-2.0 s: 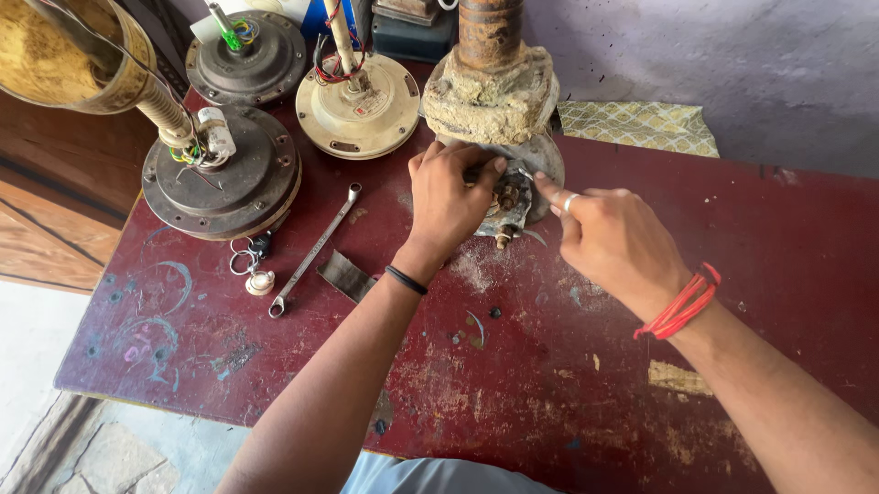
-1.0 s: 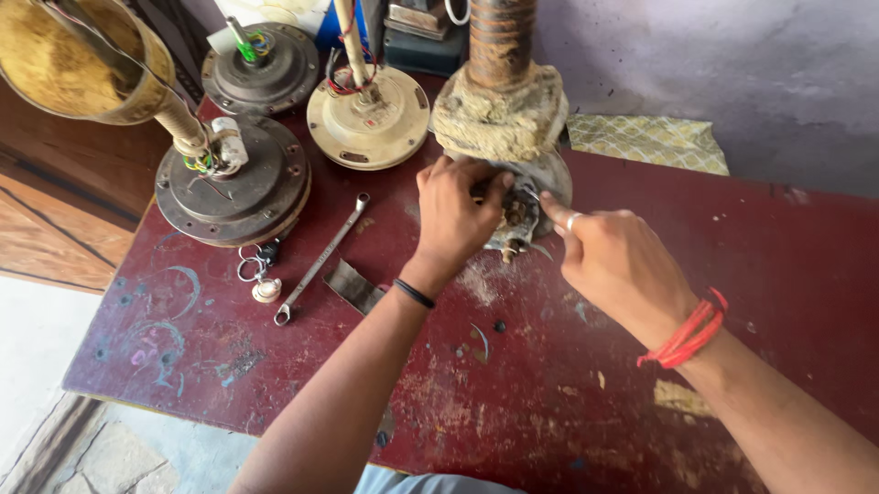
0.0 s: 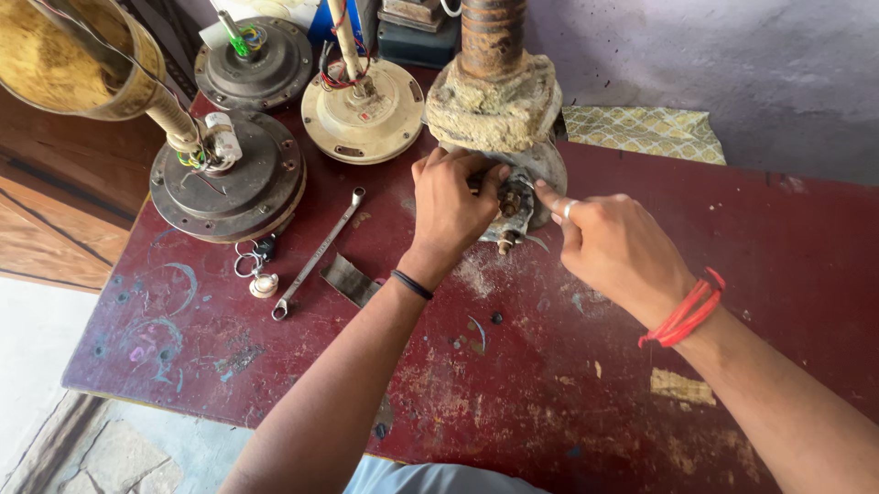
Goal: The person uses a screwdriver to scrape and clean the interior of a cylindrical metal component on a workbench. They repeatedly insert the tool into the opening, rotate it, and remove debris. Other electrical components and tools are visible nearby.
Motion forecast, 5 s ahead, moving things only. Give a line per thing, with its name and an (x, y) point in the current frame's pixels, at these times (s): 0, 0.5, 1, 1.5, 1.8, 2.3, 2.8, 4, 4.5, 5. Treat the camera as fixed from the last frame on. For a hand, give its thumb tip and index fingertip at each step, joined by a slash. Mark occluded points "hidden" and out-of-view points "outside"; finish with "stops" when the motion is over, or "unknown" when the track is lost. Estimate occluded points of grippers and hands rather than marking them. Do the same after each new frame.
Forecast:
yellow-handled screwdriver: (530, 184) (528, 187) (523, 181) (528, 189) (530, 189) (524, 191) (514, 185) (550, 250) (563, 243) (563, 235)
left hand: (506, 171)/(495, 171) (503, 172)/(493, 170) (504, 172)/(496, 171) (502, 172)/(495, 170) (497, 176)/(491, 167) (482, 210)/(483, 165) (495, 192)/(485, 171) (510, 184)/(476, 173) (492, 185)/(486, 176) (491, 179)/(488, 173)
right hand: (578, 228)/(543, 194) (564, 218)/(528, 187) (570, 222)/(536, 189) (578, 232)/(542, 197) (570, 229)/(540, 193) (553, 221)/(530, 194) (551, 215)/(527, 185) (544, 284)/(544, 229) (574, 277)/(571, 243) (582, 264)/(575, 230)

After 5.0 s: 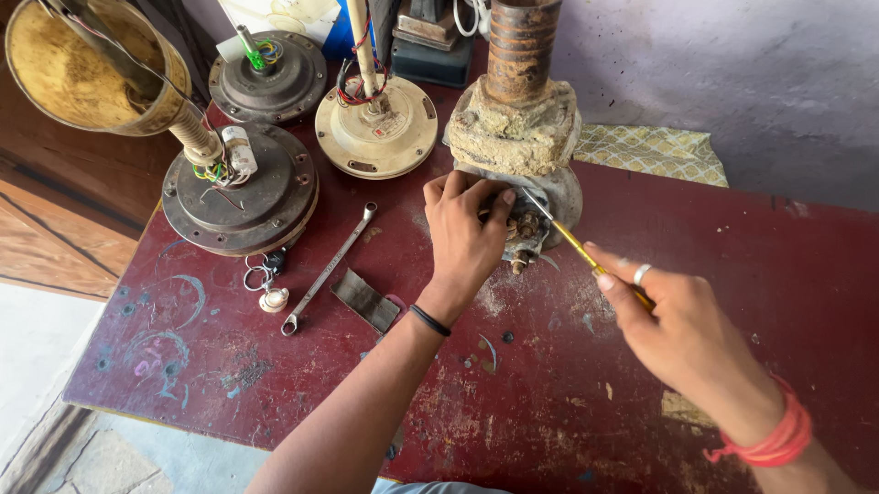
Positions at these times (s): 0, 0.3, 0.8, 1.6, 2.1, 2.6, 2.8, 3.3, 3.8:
yellow-handled screwdriver: (582, 252) (591, 245) (599, 249) (592, 246) (593, 252) (600, 262) (598, 269) (588, 272) (588, 281)
left hand: (509, 195)/(505, 189) (508, 195)/(504, 187) (505, 195)/(503, 187) (501, 197)/(502, 190) (507, 197)/(498, 191) (530, 205)/(499, 192) (532, 211)/(501, 192) (549, 213)/(511, 193) (561, 230)/(505, 191)
right hand: (602, 282)/(594, 247) (623, 278)/(611, 251) (632, 267)/(611, 246) (632, 276)/(606, 248) (620, 277)/(600, 245) (632, 293)/(621, 267) (632, 302)/(616, 272) (609, 293)/(597, 265) (612, 304)/(597, 273)

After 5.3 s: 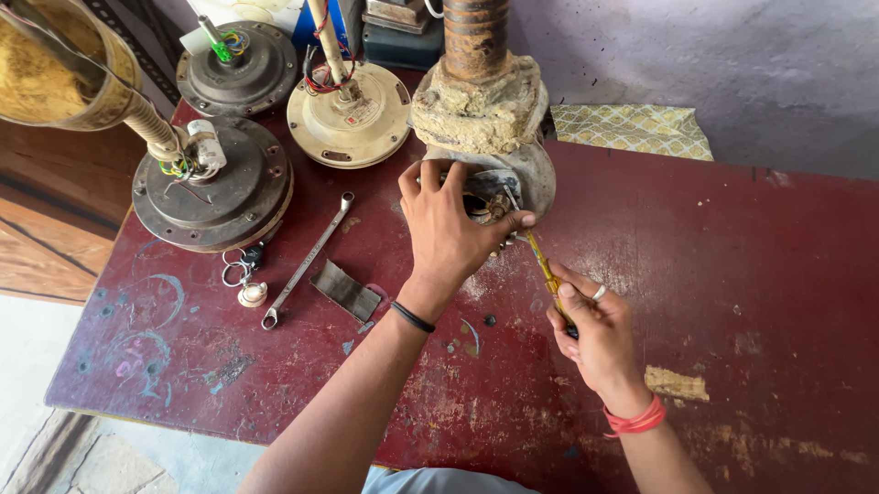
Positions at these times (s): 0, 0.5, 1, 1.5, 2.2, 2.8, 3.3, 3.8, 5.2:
yellow-handled screwdriver: (544, 268) (552, 255) (554, 253) (563, 258) (558, 255) (557, 257) (570, 251) (598, 258) (562, 326)
left hand: (535, 220)/(469, 168) (535, 215)/(468, 169) (535, 210)/(469, 173) (485, 187)/(477, 171) (484, 188)/(476, 174) (487, 184)/(477, 173) (507, 181)/(477, 176) (493, 183)/(485, 179) (516, 204)/(475, 214)
right hand: (566, 289)/(550, 268) (572, 286)/(563, 262) (575, 279)/(562, 251) (583, 279)/(571, 250) (582, 284)/(568, 258) (583, 291)/(572, 264) (589, 287)/(585, 258) (614, 309)/(624, 273) (477, 484)/(467, 465)

